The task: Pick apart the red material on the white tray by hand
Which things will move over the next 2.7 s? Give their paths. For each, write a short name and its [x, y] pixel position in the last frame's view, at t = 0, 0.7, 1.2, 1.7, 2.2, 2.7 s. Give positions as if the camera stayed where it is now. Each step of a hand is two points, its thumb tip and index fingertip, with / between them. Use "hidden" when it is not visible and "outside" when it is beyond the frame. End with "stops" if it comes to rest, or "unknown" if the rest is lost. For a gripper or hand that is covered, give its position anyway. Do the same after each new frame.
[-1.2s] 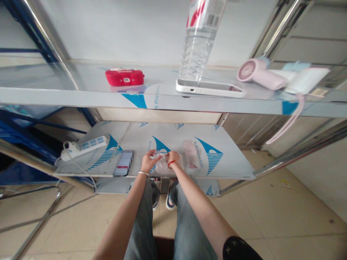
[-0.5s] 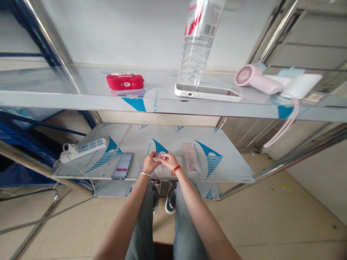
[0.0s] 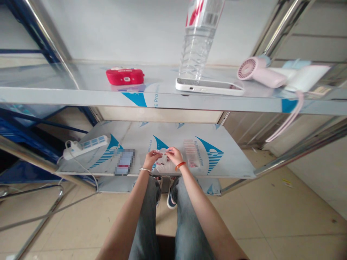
left hand: [163, 153]/[159, 153] [162, 151]/[160, 153] [163, 151]/[162, 153] [164, 152]/[163, 153] [164, 150]/[164, 151] [171, 152]/[172, 154]
right hand: [166, 153]/[166, 152] [169, 152]/[169, 153] [167, 152]/[167, 153] [164, 152]/[165, 153] [163, 151]/[164, 152] [171, 152]/[175, 157]

